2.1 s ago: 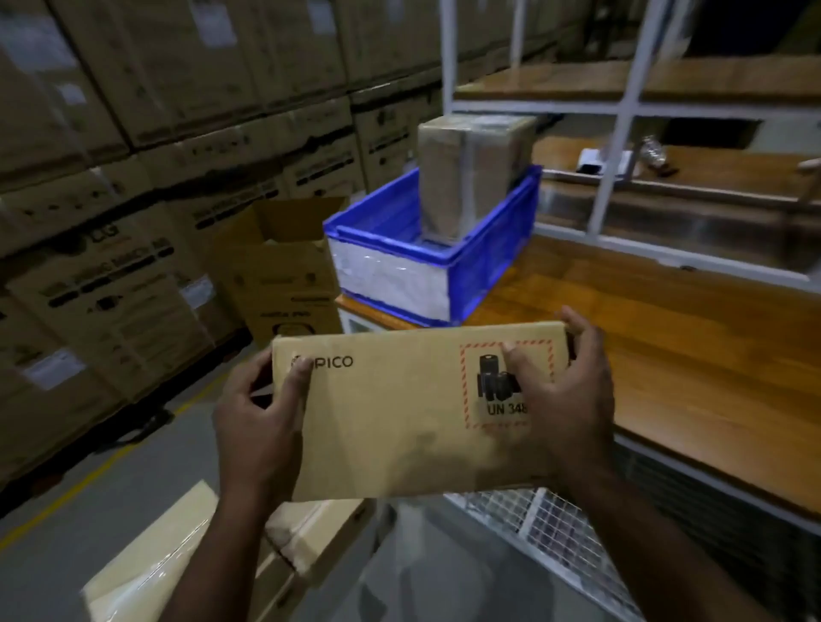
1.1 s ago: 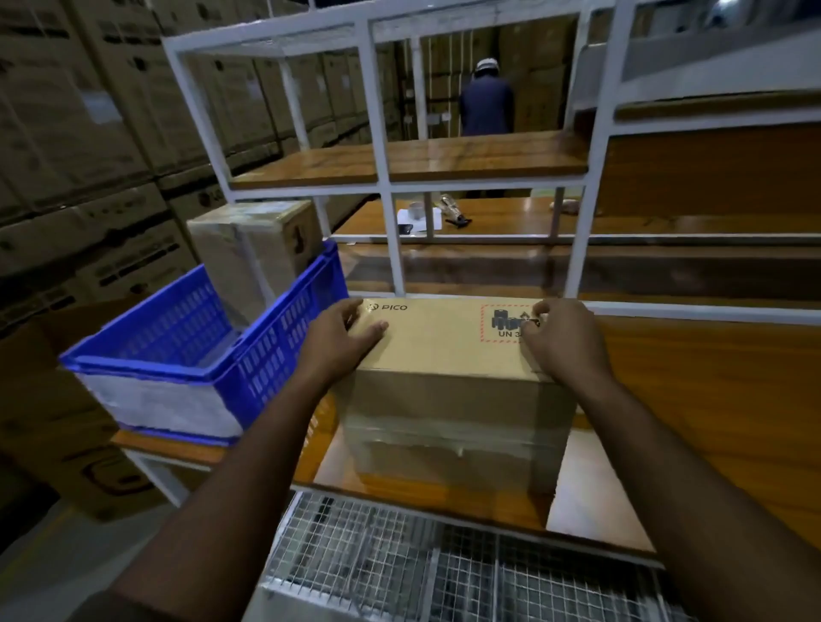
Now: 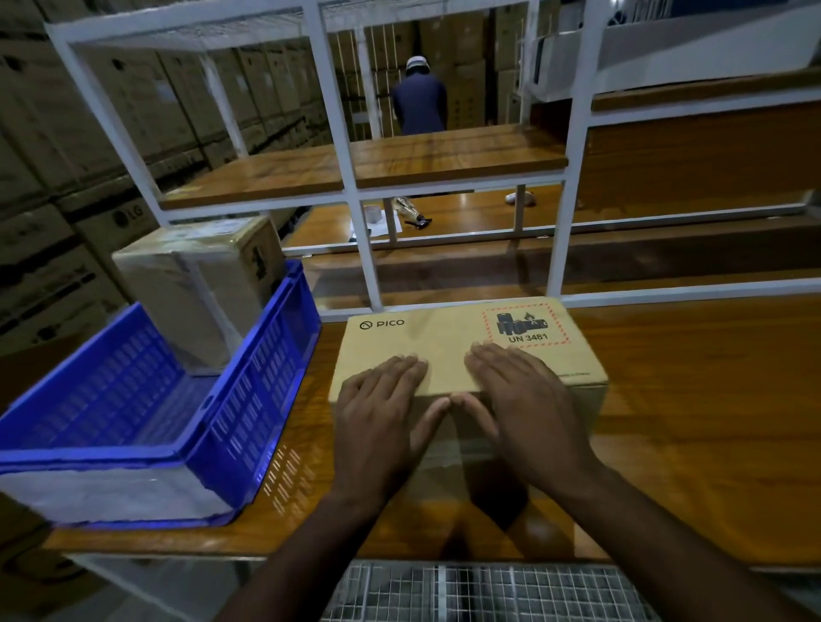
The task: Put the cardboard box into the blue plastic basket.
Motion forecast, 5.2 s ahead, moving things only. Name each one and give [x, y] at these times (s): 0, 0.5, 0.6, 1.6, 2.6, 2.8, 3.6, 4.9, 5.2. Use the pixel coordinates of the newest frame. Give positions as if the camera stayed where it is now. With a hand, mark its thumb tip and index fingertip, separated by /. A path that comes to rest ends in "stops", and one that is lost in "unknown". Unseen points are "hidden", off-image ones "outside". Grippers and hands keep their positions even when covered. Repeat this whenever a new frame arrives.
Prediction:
intact PICO cardboard box: [464, 391] [468, 397] [471, 397] [476, 403] [476, 389] [475, 394] [472, 401] [483, 394] [484, 390]
left hand: [444, 394]/[421, 365] [405, 352]/[396, 356] [399, 355]/[371, 337] [435, 454]/[380, 389] [472, 398]/[449, 375] [467, 386]/[440, 356] [413, 375]/[379, 366] [470, 413]/[439, 368] [474, 412]/[440, 371]
right hand: [457, 395]/[469, 360] [500, 342]/[507, 354] [515, 332]/[531, 327] [538, 439]/[563, 385] [472, 398]/[480, 378] [468, 383]/[478, 347] [514, 360]/[559, 325] [478, 422]/[493, 366] [481, 425]/[492, 369]

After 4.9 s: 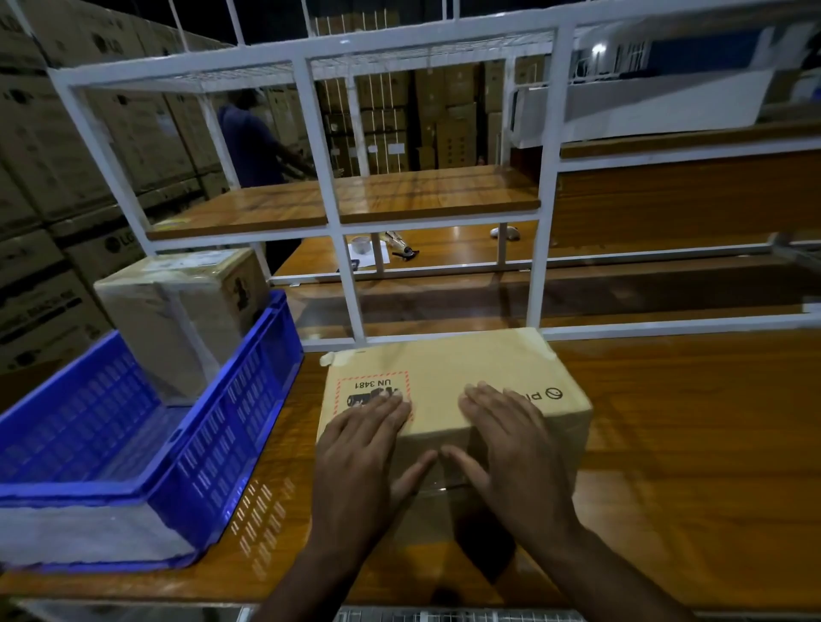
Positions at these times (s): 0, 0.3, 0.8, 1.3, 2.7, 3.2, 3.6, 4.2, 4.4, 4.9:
intact PICO cardboard box: [449, 430] [450, 426] [451, 431] [450, 432] [451, 439] [450, 429] [453, 433] [460, 432] [470, 407] [430, 415]
left hand: [435, 449]/[407, 403] [439, 449]/[409, 406] [438, 424]/[407, 381] [402, 380]/[388, 370] [417, 490]/[370, 439] [451, 481]/[411, 408] [450, 476]/[409, 408] [399, 459]/[352, 412] [411, 460]/[372, 427] [424, 433]/[361, 371]
right hand: [445, 458]/[460, 402] [448, 462]/[460, 404] [458, 403]/[465, 375] [473, 374]/[481, 363] [498, 499]/[513, 429] [443, 478]/[465, 398] [450, 477]/[468, 396] [517, 436]/[565, 382] [502, 376]/[539, 303] [409, 415]/[399, 346]

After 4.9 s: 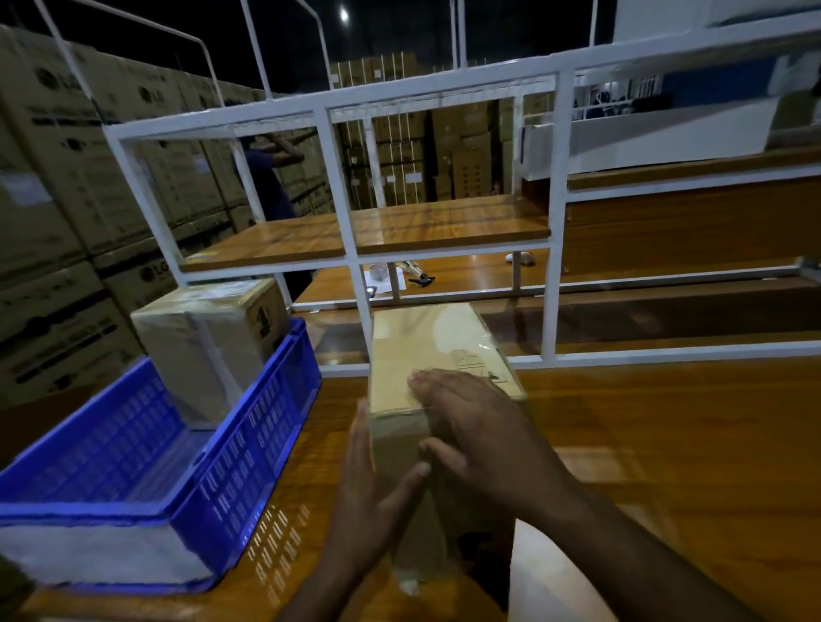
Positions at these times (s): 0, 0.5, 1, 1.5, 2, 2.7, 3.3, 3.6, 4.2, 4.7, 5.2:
intact PICO cardboard box: [439, 442] [429, 436] [437, 430] [440, 434] [432, 391] [428, 459] [434, 454] [437, 461] [433, 403] [433, 435] [434, 432]
left hand: [432, 461]/[373, 399] [420, 422]/[399, 369] [384, 359]/[402, 348] [389, 364]/[379, 347] [402, 410]/[371, 367] [445, 491]/[418, 409] [400, 424]/[414, 411] [392, 410]/[381, 404] [406, 443]/[359, 374] [435, 441]/[374, 353] [439, 435]/[412, 385]
right hand: [418, 443]/[408, 375] [409, 428]/[428, 347] [425, 427]/[451, 332] [468, 340]/[482, 329] [466, 432]/[492, 354] [426, 499]/[439, 395] [430, 484]/[436, 415] [455, 416]/[457, 412] [458, 449]/[509, 348] [430, 451]/[481, 339] [440, 457]/[454, 379]

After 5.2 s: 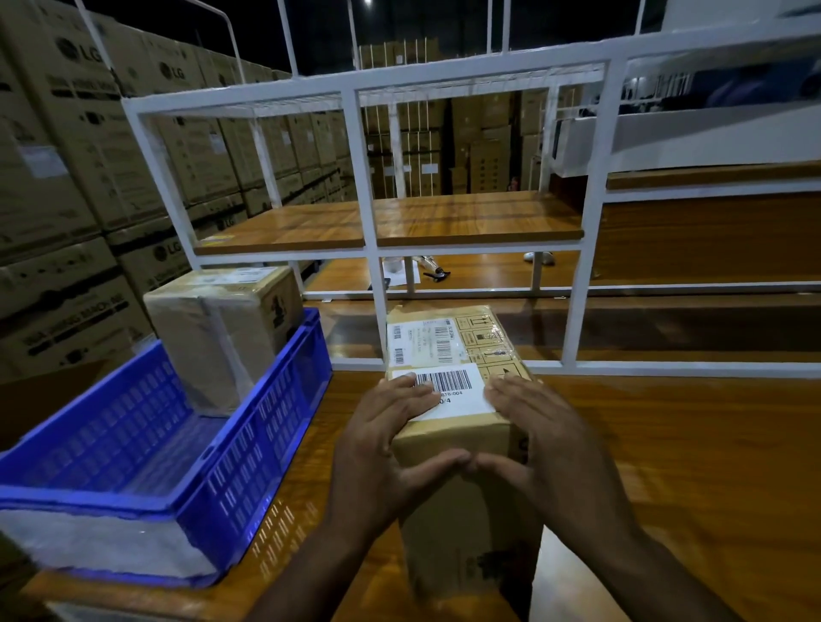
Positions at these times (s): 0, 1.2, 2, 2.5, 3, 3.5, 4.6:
intact PICO cardboard box: [462, 446] [426, 442] [428, 457] [405, 423] [384, 387] [380, 378] [377, 372]
left hand: [470, 452]/[439, 394] [378, 435]/[349, 384] [329, 493]/[331, 490] [320, 438]/[291, 441] [332, 396]/[290, 393] [335, 408]/[288, 382] [378, 417]/[367, 375]
right hand: [466, 473]/[484, 389] [503, 534]/[515, 485] [515, 488]/[526, 438] [472, 468]/[475, 436] [451, 429]/[450, 423] [444, 418]/[481, 381] [391, 415]/[394, 385]

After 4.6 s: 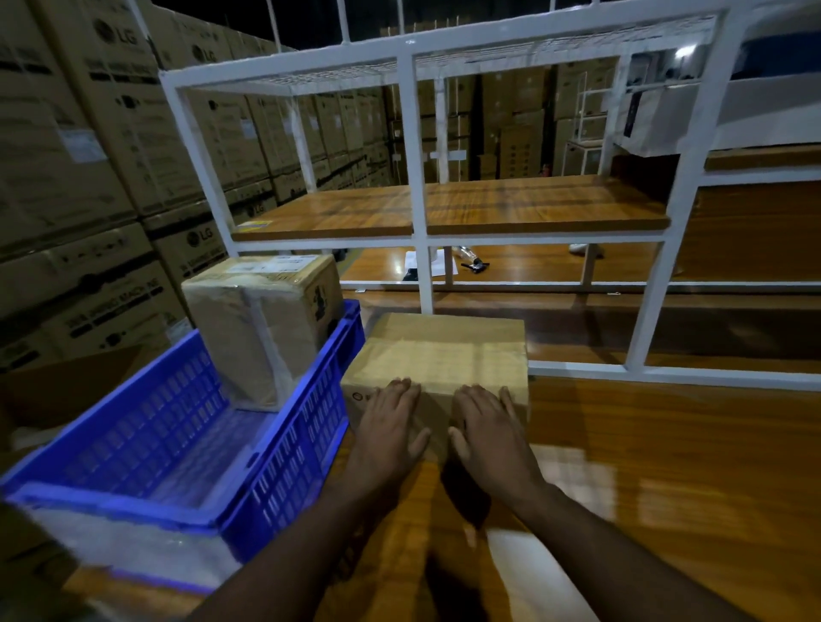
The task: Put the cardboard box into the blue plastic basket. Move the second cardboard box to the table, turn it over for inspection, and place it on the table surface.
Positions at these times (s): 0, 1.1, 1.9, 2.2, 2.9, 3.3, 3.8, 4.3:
left hand: [433, 427]/[419, 378] outside unknown
right hand: [449, 426]/[451, 392] outside outside outside outside outside outside unknown

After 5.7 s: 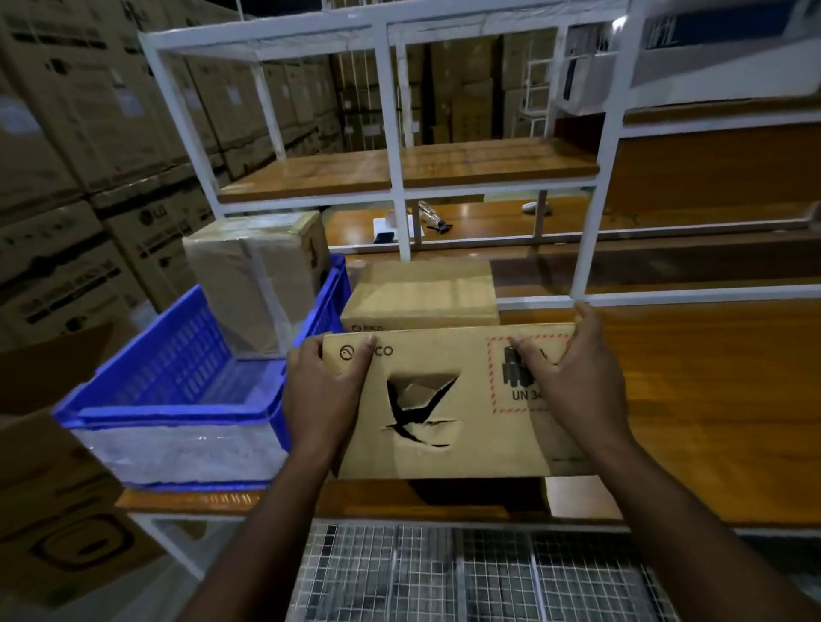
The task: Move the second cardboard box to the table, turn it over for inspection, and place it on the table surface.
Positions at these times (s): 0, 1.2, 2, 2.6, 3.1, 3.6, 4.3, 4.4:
PICO cardboard box with torn hole: [459, 403] [454, 363] [449, 370] [468, 359] [474, 420] [482, 410] stops
left hand: [368, 335]/[339, 345] [398, 338]/[398, 325] [380, 325]/[358, 307] [401, 379]/[348, 335] [406, 477]/[357, 384] [452, 463]/[426, 405] [474, 439]/[444, 400] [462, 411]/[441, 394]
right hand: [514, 335]/[572, 298] [469, 339]/[467, 330] [485, 326]/[500, 306] [535, 368]/[590, 286] [563, 490]/[578, 376] [513, 466]/[513, 403] [491, 451]/[494, 388] [492, 428]/[495, 385]

